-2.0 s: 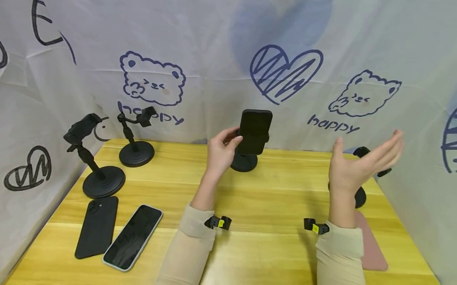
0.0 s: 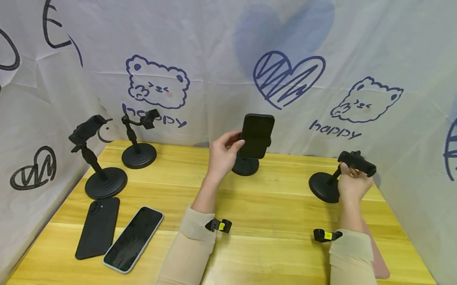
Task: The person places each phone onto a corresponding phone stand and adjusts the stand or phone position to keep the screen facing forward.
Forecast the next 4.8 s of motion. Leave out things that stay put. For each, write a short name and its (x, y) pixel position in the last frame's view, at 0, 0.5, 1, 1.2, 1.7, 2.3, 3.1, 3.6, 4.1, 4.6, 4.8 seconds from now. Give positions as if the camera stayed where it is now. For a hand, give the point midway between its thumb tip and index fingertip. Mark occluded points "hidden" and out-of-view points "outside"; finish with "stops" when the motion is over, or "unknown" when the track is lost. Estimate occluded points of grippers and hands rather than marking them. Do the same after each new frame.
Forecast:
pink phone: (376, 252) (376, 252) (376, 252) (376, 252) (376, 252) (376, 252) (376, 252) (376, 252) (376, 252) (365, 250) (365, 250)
black phone stand with round base: (337, 176) (309, 170) (288, 171) (282, 171) stops
right hand: (338, 160) (308, 159) (288, 156) (282, 156) (282, 156) (283, 156) (282, 157) (302, 161) (338, 191) (347, 229) (345, 232)

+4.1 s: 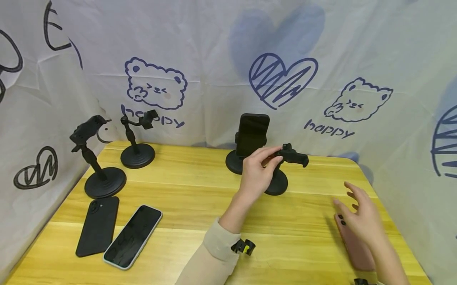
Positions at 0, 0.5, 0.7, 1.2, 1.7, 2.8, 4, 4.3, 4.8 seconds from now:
pink phone: (355, 243) (355, 240) (355, 240) (350, 236) (338, 202) (303, 151) (263, 173) (262, 172) (258, 161)
left hand: (277, 153) (277, 153) (277, 153) (277, 153) (277, 153) (275, 152) (251, 163) (251, 163) (250, 155)
right hand: (331, 188) (341, 225) (339, 228) (336, 222) (329, 195) (294, 150) (256, 175) (256, 175) (254, 171)

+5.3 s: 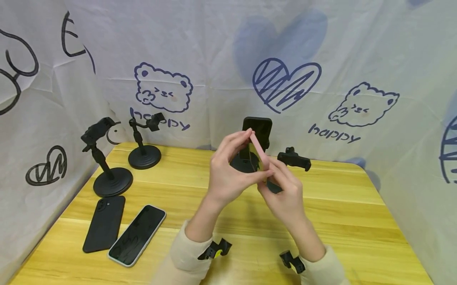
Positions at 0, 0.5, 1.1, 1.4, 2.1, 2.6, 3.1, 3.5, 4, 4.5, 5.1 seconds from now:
pink phone: (258, 154) (266, 157) (281, 155) (281, 154) (295, 152) (299, 143) (317, 135) (324, 134) (319, 139) stops
left hand: (258, 151) (264, 153) (255, 153) (253, 156) (265, 153) (268, 147) (274, 144) (280, 152) (279, 154) (281, 156) (280, 159)
right hand: (256, 171) (260, 168) (272, 163) (272, 163) (284, 156) (291, 147) (308, 138) (316, 138) (311, 142) (308, 142) (307, 143)

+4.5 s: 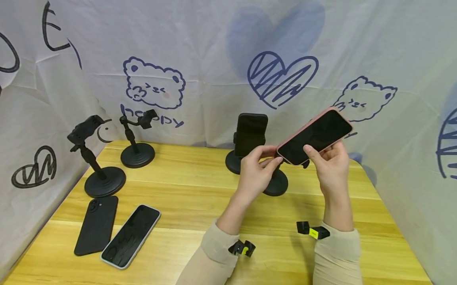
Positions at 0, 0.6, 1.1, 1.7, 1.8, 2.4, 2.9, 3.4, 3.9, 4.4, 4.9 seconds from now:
pink phone: (315, 137) (314, 137) (314, 138) (312, 139) (312, 139) (307, 141) (300, 144) stops
right hand: (304, 139) (303, 140) (303, 142) (301, 144) (301, 145) (299, 144) (294, 143) (300, 136) (306, 131) (306, 133) (305, 135)

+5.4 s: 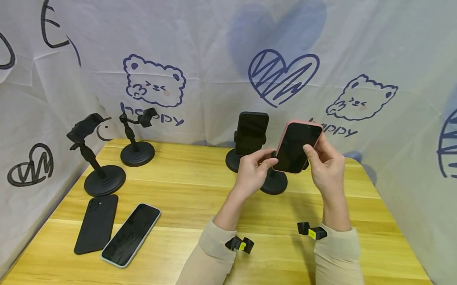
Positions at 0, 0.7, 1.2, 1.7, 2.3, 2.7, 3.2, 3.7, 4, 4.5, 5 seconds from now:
pink phone: (297, 147) (295, 149) (293, 149) (293, 150) (290, 154) stops
left hand: (273, 155) (273, 154) (272, 155) (272, 155) (271, 154) (271, 154) (271, 155) (263, 154) (236, 150) (172, 140) (134, 132)
right hand: (303, 137) (301, 138) (304, 132) (302, 134) (297, 137) (301, 137) (298, 157) (295, 160) stops

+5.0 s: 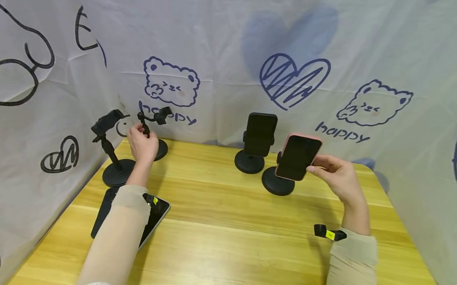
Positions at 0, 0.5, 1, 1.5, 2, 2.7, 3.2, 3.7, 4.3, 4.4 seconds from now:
black phone stand with round base: (148, 135) (148, 135) (157, 136) (181, 141) (209, 150) (219, 153) stops
left hand: (150, 129) (148, 127) (156, 129) (181, 134) (208, 139) (219, 142) stops
right hand: (303, 163) (303, 163) (303, 162) (303, 162) (303, 162) (304, 163) (324, 146) (258, 143) (227, 144) (226, 144)

